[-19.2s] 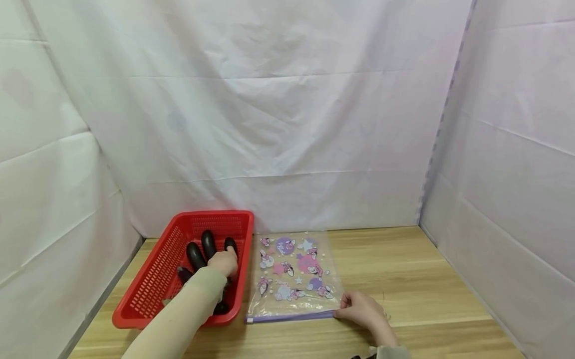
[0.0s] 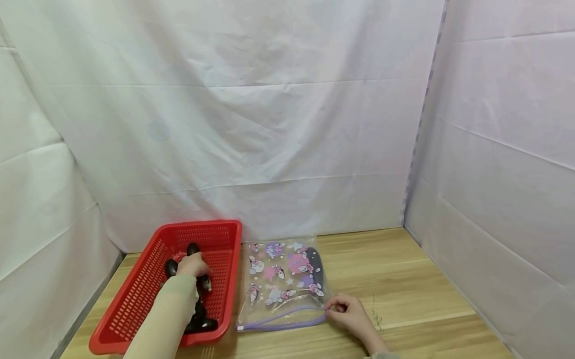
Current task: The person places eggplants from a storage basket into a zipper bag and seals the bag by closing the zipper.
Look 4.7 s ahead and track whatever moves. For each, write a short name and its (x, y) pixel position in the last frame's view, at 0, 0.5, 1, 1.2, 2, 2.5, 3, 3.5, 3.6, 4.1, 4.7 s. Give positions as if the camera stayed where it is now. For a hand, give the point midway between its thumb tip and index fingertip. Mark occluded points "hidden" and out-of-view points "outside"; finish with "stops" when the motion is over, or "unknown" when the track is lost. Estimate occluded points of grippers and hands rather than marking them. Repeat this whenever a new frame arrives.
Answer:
dark purple eggplant: (199, 266) (201, 266) (203, 267) (205, 268) (196, 268) (198, 270) (199, 275) (201, 277) (202, 279) (210, 285) hidden
left hand: (205, 273) (206, 272) (207, 269) (210, 268) (207, 263) (211, 265) (214, 270) (220, 274) (221, 275) (229, 280) unknown

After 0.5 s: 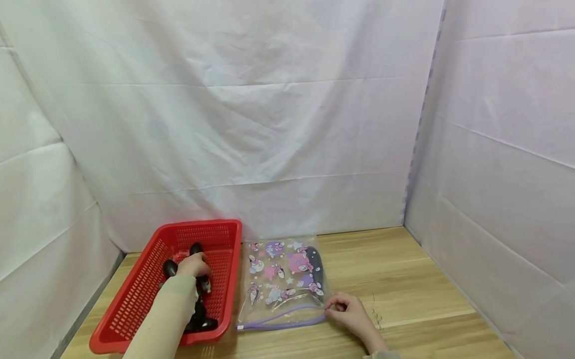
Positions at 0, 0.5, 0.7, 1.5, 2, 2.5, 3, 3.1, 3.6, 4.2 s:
dark purple eggplant: (200, 266) (203, 266) (204, 267) (195, 268) (197, 270) (198, 275) (199, 277) (200, 280) (208, 286) hidden
left hand: (206, 272) (207, 268) (209, 267) (207, 262) (210, 265) (214, 269) (220, 273) (221, 274) (228, 280) unknown

